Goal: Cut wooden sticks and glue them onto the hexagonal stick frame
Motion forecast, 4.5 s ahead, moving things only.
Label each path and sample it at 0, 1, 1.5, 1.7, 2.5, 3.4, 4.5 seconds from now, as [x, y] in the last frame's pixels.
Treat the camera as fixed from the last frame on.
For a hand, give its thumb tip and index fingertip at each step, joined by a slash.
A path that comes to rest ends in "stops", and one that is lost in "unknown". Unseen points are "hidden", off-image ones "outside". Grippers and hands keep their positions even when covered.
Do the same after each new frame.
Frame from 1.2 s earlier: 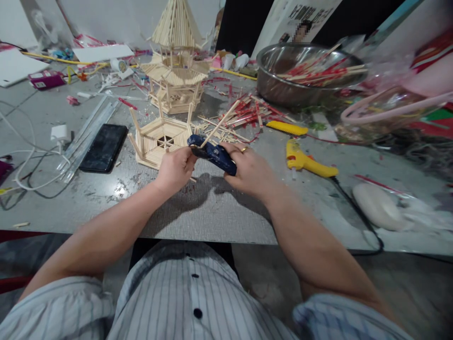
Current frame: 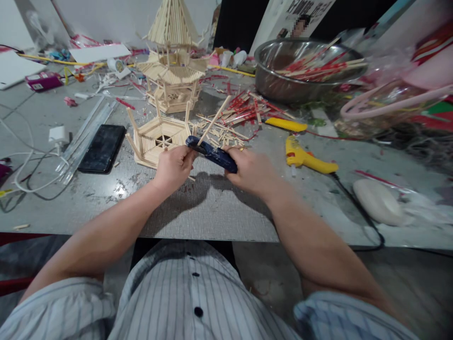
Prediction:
long wooden stick: [213, 122] [214, 126] [214, 126] [216, 125] [220, 128] [214, 126] [221, 127]
right hand: [227, 170]/[219, 153] [227, 171]/[223, 167] [225, 170]/[219, 160] [225, 169]/[218, 153] [229, 172]/[211, 145] [221, 170]/[218, 166] [228, 173]/[209, 146]

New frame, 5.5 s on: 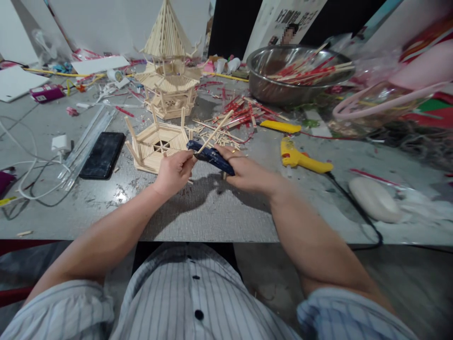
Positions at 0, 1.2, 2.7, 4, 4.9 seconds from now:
blue cutting pliers: [212, 158] [219, 167] [212, 157] [221, 176] [221, 175]
long wooden stick: [214, 132] [231, 152] [216, 135] hidden hidden
left hand: [194, 159]/[195, 166] [204, 175]/[211, 172] [194, 160]/[195, 165] [199, 171]/[196, 178] [199, 171]/[195, 176]
right hand: [226, 176]/[206, 147] [237, 141]/[225, 162] [222, 173]/[215, 154] [220, 186]/[234, 193] [221, 185]/[231, 193]

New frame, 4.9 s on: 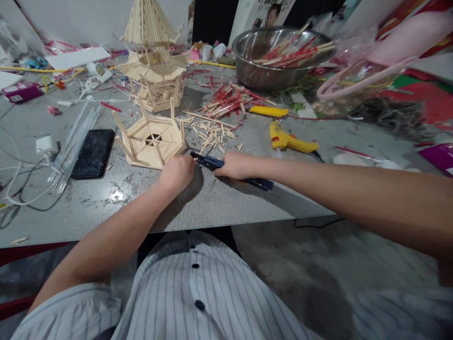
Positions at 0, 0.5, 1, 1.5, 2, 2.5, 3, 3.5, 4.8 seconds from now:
blue cutting pliers: [214, 164] [223, 152] [214, 137] [216, 140] [209, 148] [208, 150] [216, 140] [215, 140] [216, 134]
long wooden stick: hidden hidden [221, 119] [208, 140] [203, 150] [179, 140] [187, 143] [196, 148] [208, 150]
left hand: [193, 162]/[189, 167] [193, 161]/[189, 167] [187, 163]/[191, 160] [195, 159]/[197, 149] [198, 150]/[196, 152] [185, 138]/[182, 145] [188, 134]/[181, 142] [200, 144]/[188, 149] [199, 157]/[198, 160]
right hand: [215, 174]/[226, 180] [215, 165]/[224, 167] [216, 151]/[215, 130] [220, 149]/[221, 122] [220, 152]/[209, 133] [219, 155]/[208, 135] [211, 149]/[218, 125] [210, 147]/[217, 129] [218, 146]/[216, 149]

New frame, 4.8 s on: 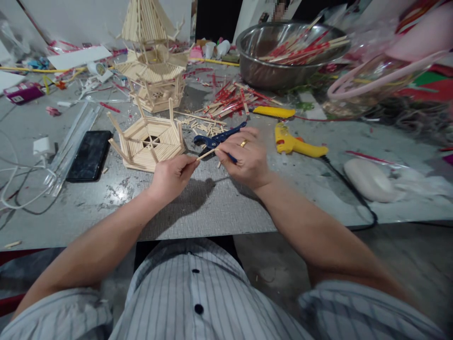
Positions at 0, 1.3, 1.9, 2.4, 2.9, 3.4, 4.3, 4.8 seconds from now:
long wooden stick: [206, 155] [196, 144] [194, 149] [193, 148] [194, 154] [192, 156] [196, 164] [197, 163]
short wooden stick piece: hidden [198, 170] [205, 158] [209, 158] [205, 154] [202, 155] [201, 162] [201, 162]
left hand: [196, 162]/[196, 164] [185, 154]/[189, 158] [185, 156]/[186, 162] [189, 156]/[188, 163] [186, 160]/[189, 161] [189, 161]/[192, 164] [195, 166]/[195, 169] [197, 167]/[195, 176]
right hand: [216, 151]/[215, 154] [195, 170]/[194, 170] [205, 157]/[203, 161] [208, 158]/[207, 160] [207, 154]/[206, 155] [203, 157]/[201, 159] [201, 164]/[200, 163] [199, 166]/[201, 160]

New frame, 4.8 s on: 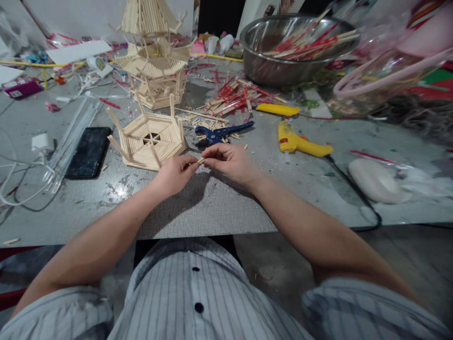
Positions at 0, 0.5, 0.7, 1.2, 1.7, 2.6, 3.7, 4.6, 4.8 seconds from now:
blue cutting pliers: [216, 135] [216, 135] [216, 135] [216, 135] [216, 135] [216, 135] [216, 135] [236, 102] [279, 78]
long wooden stick: [197, 161] [198, 161] [198, 161] [195, 157] [197, 160] [198, 158] [195, 154] [192, 147] [192, 147]
left hand: [198, 165]/[196, 174] [196, 164]/[195, 173] [196, 164]/[195, 173] [194, 160]/[193, 170] [197, 163]/[195, 171] [198, 162]/[198, 170] [194, 159]/[195, 167] [192, 152]/[193, 161] [193, 151]/[194, 160]
right hand: [200, 164]/[202, 158] [200, 162]/[203, 156] [200, 161]/[203, 152] [203, 156]/[208, 146] [202, 159]/[206, 144] [201, 160]/[206, 143] [204, 163]/[198, 151] [232, 128]/[239, 131] [238, 122]/[254, 133]

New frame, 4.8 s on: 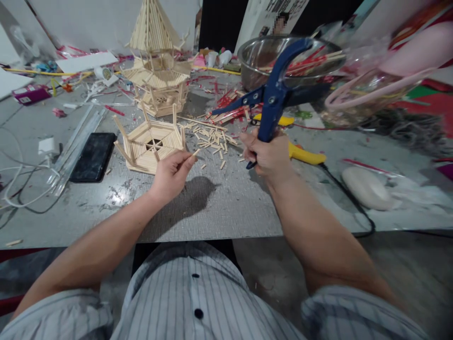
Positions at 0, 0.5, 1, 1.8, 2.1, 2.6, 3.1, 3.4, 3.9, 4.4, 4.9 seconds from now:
blue cutting pliers: [273, 97] [246, 117] [263, 115] [209, 155] stops
long wooden stick: [195, 153] [196, 155] [210, 165] [194, 152] stops
left hand: [195, 157]/[196, 166] [198, 159]/[200, 167] [212, 169]/[211, 178] [195, 157]/[192, 166] [196, 157]/[187, 169] [197, 156]/[187, 169] [197, 155]/[186, 169] stops
right hand: [238, 131]/[252, 141] [231, 151]/[225, 148] [234, 160]/[222, 151] [219, 169]/[211, 146] [218, 172]/[210, 152] [218, 173]/[208, 155] [218, 173]/[209, 157] [218, 174]/[209, 158] [218, 174]/[210, 159] [218, 173]/[210, 161] [219, 174]/[212, 163]

